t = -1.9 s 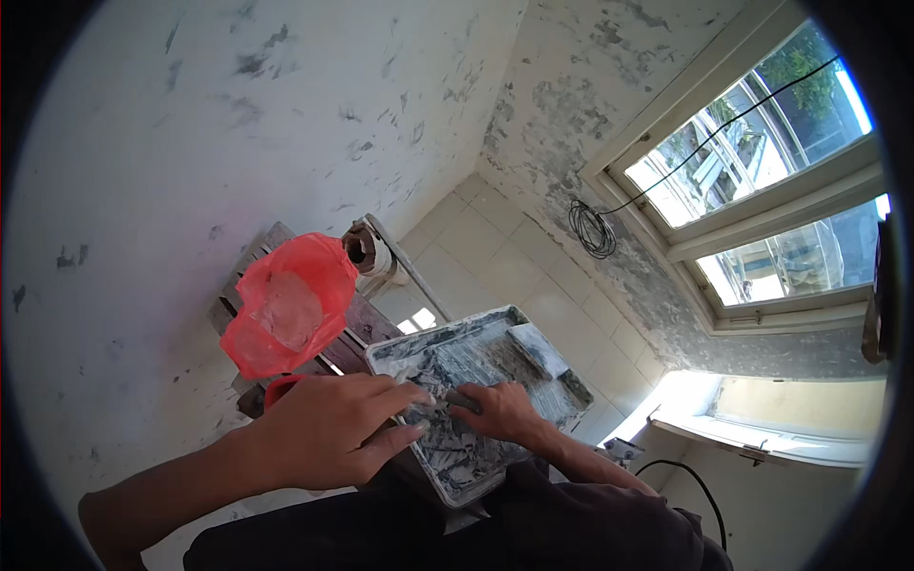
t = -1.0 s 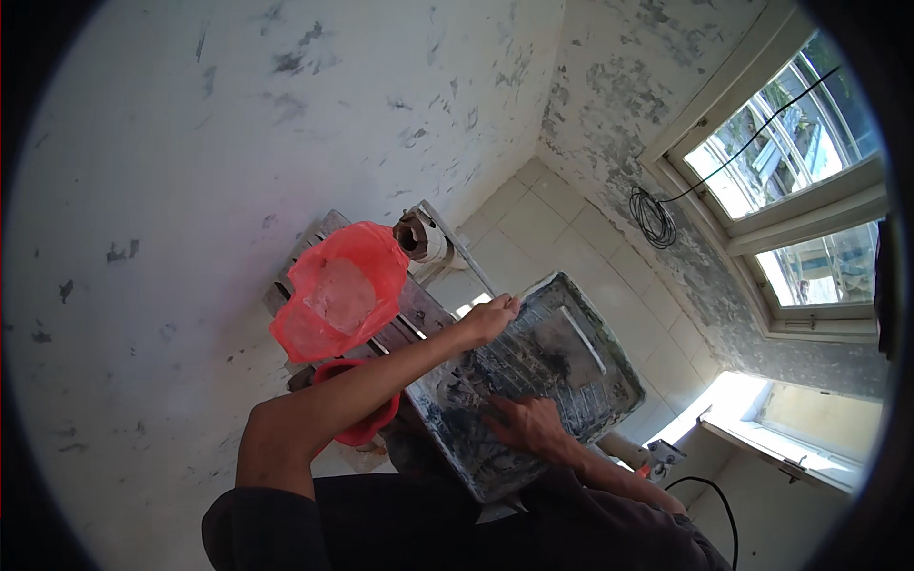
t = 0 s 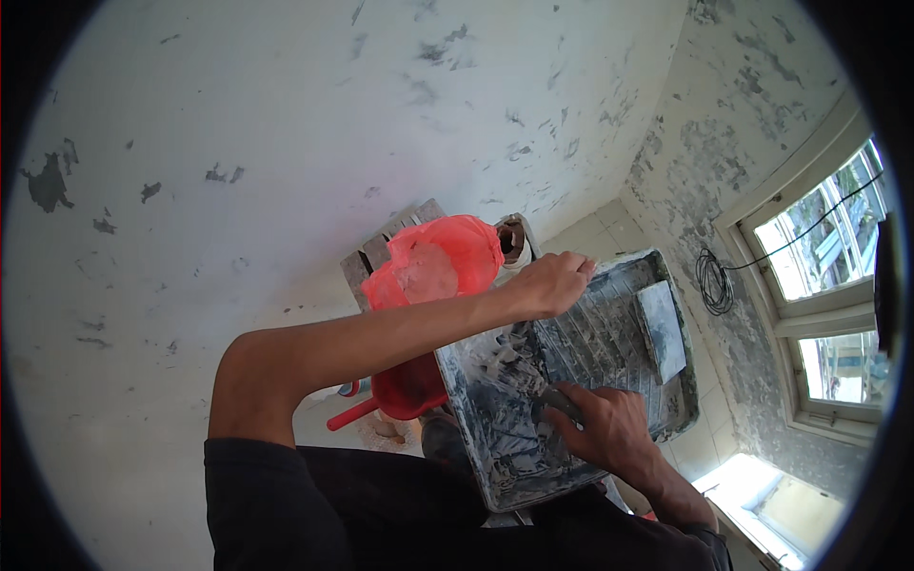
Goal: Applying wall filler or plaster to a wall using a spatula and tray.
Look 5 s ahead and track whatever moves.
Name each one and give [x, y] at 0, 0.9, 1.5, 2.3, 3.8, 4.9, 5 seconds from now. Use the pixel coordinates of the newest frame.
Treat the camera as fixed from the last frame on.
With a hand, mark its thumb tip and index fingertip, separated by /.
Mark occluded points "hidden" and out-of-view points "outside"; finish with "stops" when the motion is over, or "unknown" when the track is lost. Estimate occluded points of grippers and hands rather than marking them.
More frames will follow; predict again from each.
plaster-stained paint tray: [564, 377] [433, 350] [440, 335] stops
putty knife with dark handle: [547, 394] [399, 374] [416, 380] [403, 381] [402, 375] [380, 350] [376, 351]
rectangular plastering trowel: [660, 331] [660, 331] [660, 331] [215, 321] [219, 318] [199, 329] [198, 330]
left hand: [591, 266]/[585, 274] [400, 264]/[395, 278] [507, 334]/[498, 254] [255, 332]/[278, 295] [267, 330]/[282, 294] [240, 328]/[265, 307] [246, 323]/[265, 305]
right hand: [556, 417]/[564, 393] [415, 388]/[415, 359] [424, 392]/[419, 362] [426, 404]/[422, 375] [432, 402]/[422, 366] [417, 365]/[406, 337] [417, 364]/[404, 337]

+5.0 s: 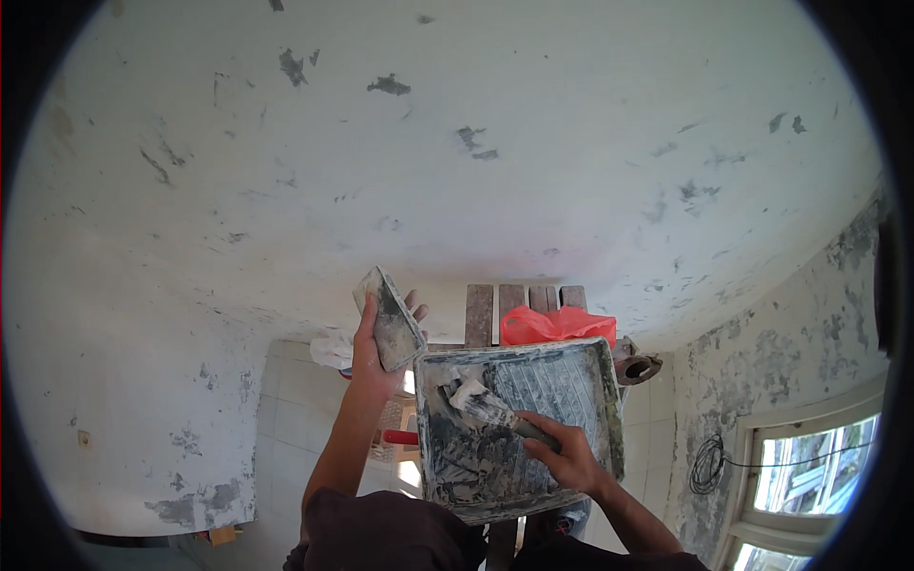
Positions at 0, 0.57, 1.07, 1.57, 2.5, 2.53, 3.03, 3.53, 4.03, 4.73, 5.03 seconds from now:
putty knife with dark handle: [506, 420] [527, 386] [549, 424] [594, 445] [748, 498] stops
rectangular plastering trowel: [388, 318] [466, 372] [440, 348] [585, 319] [813, 161] [812, 160] [766, 122] [792, 128] [819, 159] [803, 158] [798, 140]
left hand: [365, 298]/[394, 293] [435, 335]/[482, 337] [401, 320]/[446, 312] [548, 282]/[585, 275] [690, 344]/[681, 331] [683, 362]/[672, 347] [647, 423]/[634, 389] [599, 406]/[597, 383] [581, 411]/[582, 385] [580, 410]/[579, 384] [586, 404]/[584, 383]
right hand: [528, 446]/[524, 414] [569, 399]/[544, 386] [580, 444]/[570, 427] [597, 427]/[633, 372] [819, 179]/[816, 159] [818, 174]/[814, 157] [783, 132]/[783, 125] [800, 134]/[804, 141] [826, 166]/[827, 163] [808, 162]/[806, 151] [812, 153]/[814, 150]

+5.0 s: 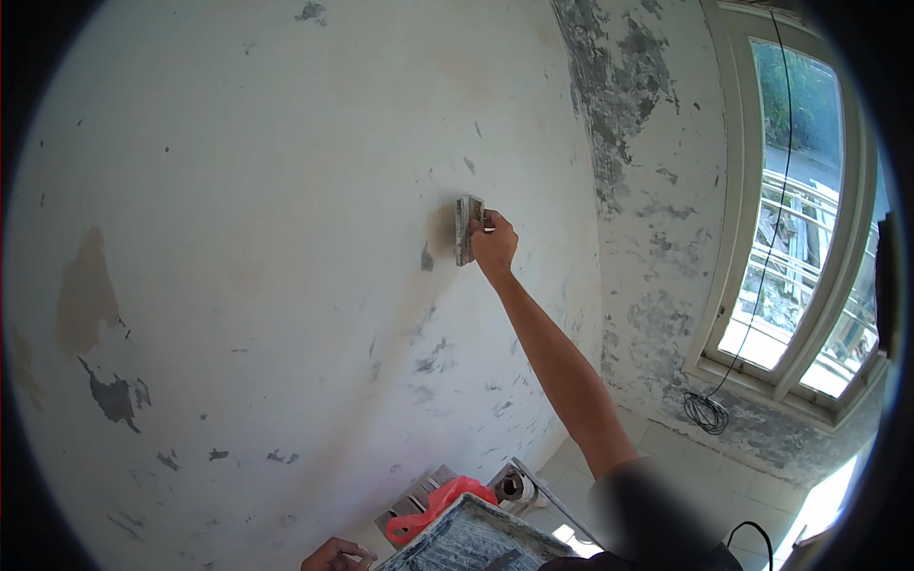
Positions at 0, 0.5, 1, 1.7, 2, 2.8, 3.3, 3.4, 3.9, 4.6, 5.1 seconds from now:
rectangular plastering trowel: [467, 230] [476, 236] [410, 244] [482, 230] [433, 241] [423, 244] [486, 221] [472, 222] [476, 232] [406, 480] [392, 552]
left hand: [370, 566]/[372, 557] [377, 567]/[378, 560] [386, 565]/[387, 559] [381, 565]/[382, 560] [388, 568]/[388, 561] [389, 567]/[389, 559] [389, 565]/[387, 559] [392, 563]/[389, 558] [393, 567]/[392, 560] [358, 532]/[376, 522] [368, 570]/[382, 547]
right hand: [483, 223]/[486, 215] [484, 232]/[487, 223] [433, 250]/[434, 232] [494, 227]/[493, 217] [443, 248]/[451, 235] [437, 250]/[442, 236] [495, 215]/[499, 208] [485, 217]/[489, 209] [481, 230]/[486, 219] [426, 474]/[396, 448] [433, 549]/[415, 537]

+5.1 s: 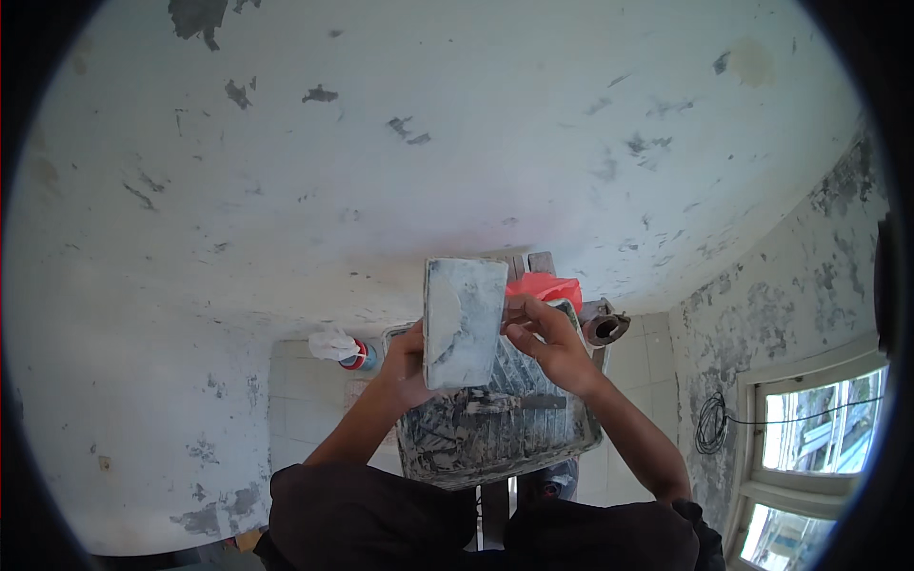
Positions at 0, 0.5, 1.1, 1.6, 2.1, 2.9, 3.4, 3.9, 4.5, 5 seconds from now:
plaster-stained paint tray: [497, 404] [497, 404] [497, 404] [497, 404] [497, 404] [498, 398] [498, 393] [506, 385] stops
putty knife with dark handle: [514, 403] [506, 419] [477, 401] [483, 420] [456, 416] [462, 378] [452, 381] [507, 353] [532, 374] [536, 381]
rectangular plastering trowel: [464, 323] [373, 304] [390, 300] [391, 302] [387, 305] [392, 307] [390, 314] [431, 332] [457, 352] [436, 336]
left hand: [421, 331]/[454, 309] [355, 317]/[370, 304] [375, 314]/[390, 300] [374, 314]/[389, 301] [370, 318]/[380, 303] [371, 317]/[384, 304] [372, 323]/[377, 308] [404, 341]/[426, 328] [423, 357]/[454, 342] [404, 346]/[435, 329]
right hand: [513, 349]/[503, 320] [526, 434]/[532, 407] [488, 443]/[486, 419] [502, 457]/[500, 432] [473, 460]/[472, 432] [476, 416]/[472, 390] [457, 409]/[458, 387] [517, 376]/[516, 336] [565, 396]/[533, 377] [547, 392]/[536, 372]

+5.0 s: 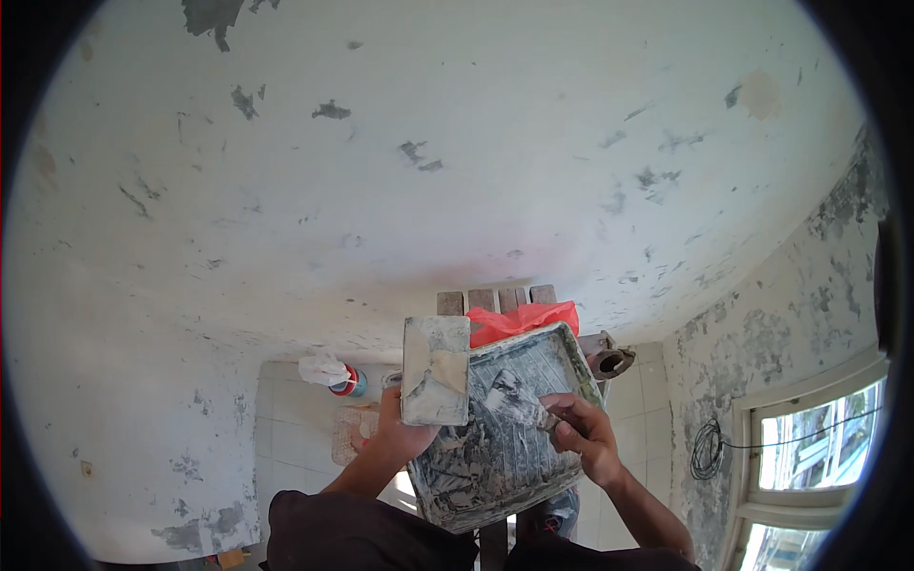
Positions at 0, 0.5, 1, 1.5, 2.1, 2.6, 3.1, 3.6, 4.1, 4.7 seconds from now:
putty knife with dark handle: [540, 415] [537, 411] [526, 432] stops
rectangular plastering trowel: [436, 370] [432, 376] [467, 370] [568, 359] [716, 245] [733, 108] [767, 114] [747, 56] [748, 115] [777, 121]
left hand: [402, 380]/[435, 363] [403, 383]/[432, 373] [449, 379]/[477, 363] [503, 393]/[507, 368] [367, 357]/[366, 348] [377, 369]/[390, 356] [369, 361]/[381, 348] [369, 359]/[380, 347] stops
right hand: [552, 427]/[540, 407] [551, 428]/[545, 418] [525, 451]/[536, 412] [576, 390]/[594, 358] [727, 264]/[729, 243] [751, 115]/[740, 117] [785, 122]/[772, 119] [764, 75]/[757, 83] [766, 122]/[758, 128] [793, 127]/[784, 125]

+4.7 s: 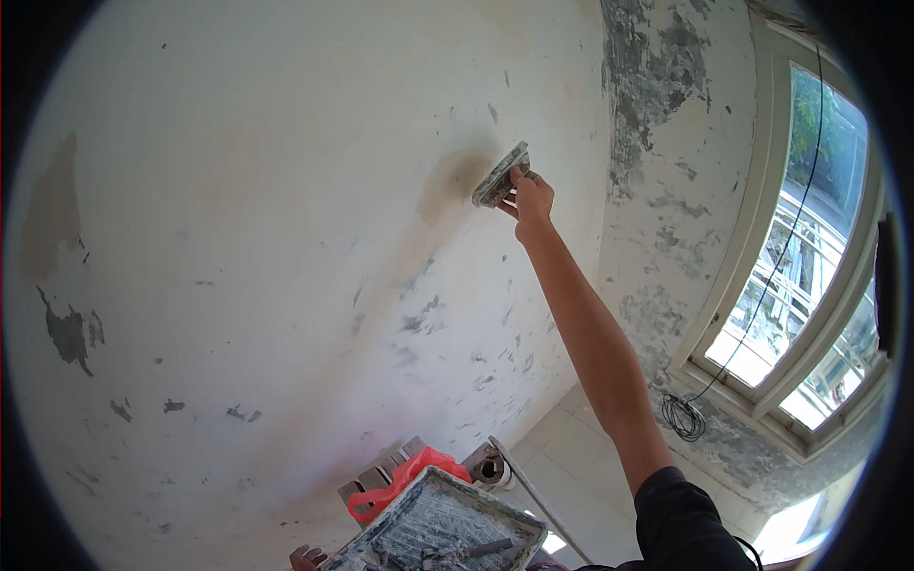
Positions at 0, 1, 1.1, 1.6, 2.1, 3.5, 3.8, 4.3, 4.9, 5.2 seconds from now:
rectangular plastering trowel: [500, 174] [487, 180] [464, 184] [416, 293] [491, 202] [482, 191] [455, 183] [498, 177] [477, 191] [467, 181]
left hand: [306, 558]/[309, 546] [298, 557]/[299, 545] [300, 557]/[301, 545] [299, 554]/[299, 542] [303, 552]/[297, 543] [279, 558]/[280, 546] [281, 554]/[278, 542] stops
right hand: [516, 166]/[511, 170] [496, 169]/[499, 161] [476, 175]/[487, 165] [430, 281]/[420, 269] [506, 194]/[506, 198] [494, 183]/[497, 176] [467, 179]/[474, 169] [507, 171]/[511, 166] [485, 185]/[490, 177] [481, 176]/[485, 167]

